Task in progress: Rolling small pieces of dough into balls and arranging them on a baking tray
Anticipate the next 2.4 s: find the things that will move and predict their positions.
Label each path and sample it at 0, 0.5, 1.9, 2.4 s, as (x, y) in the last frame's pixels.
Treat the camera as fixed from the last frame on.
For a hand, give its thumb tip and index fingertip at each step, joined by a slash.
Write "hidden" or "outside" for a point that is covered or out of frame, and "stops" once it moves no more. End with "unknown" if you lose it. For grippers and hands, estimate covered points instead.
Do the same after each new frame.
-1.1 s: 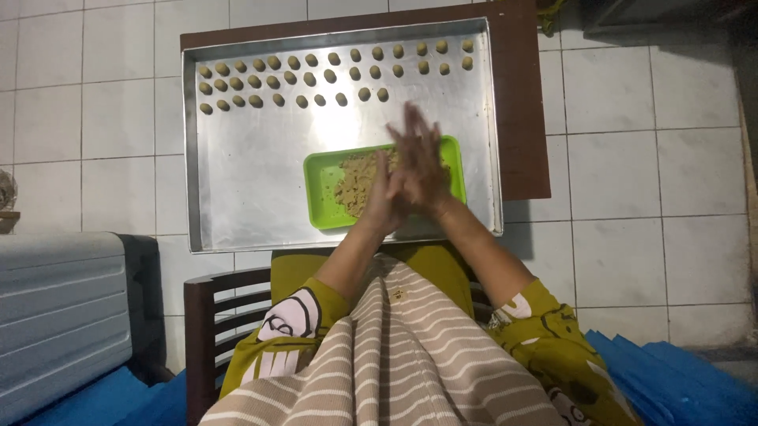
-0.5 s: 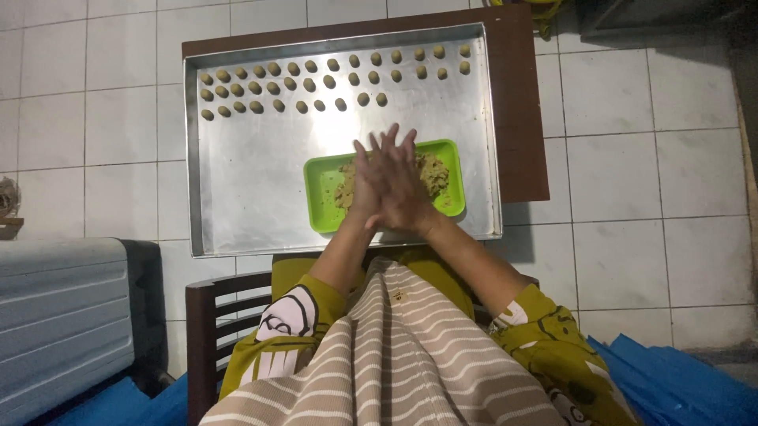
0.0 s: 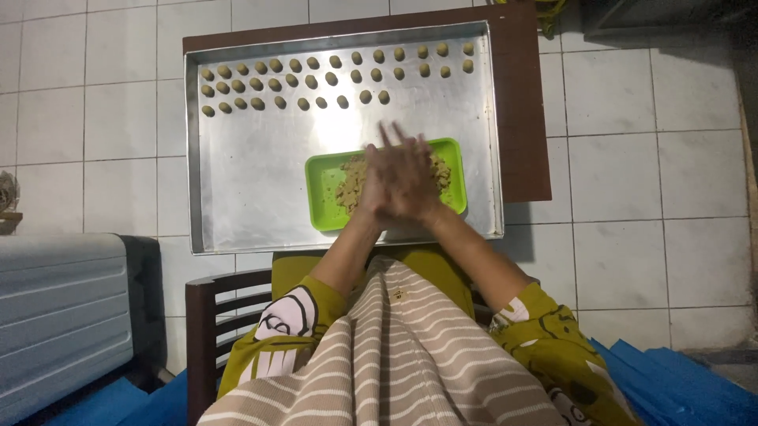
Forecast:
small dough ball: hidden (389, 166) (408, 88) (402, 91)
left hand: (370, 146)/(403, 132) (349, 148)/(396, 144) (409, 88)/(398, 71) (366, 168)/(361, 158)
right hand: (363, 212)/(359, 146) (386, 165)/(391, 142) (422, 151)/(427, 155) (398, 187)/(408, 170)

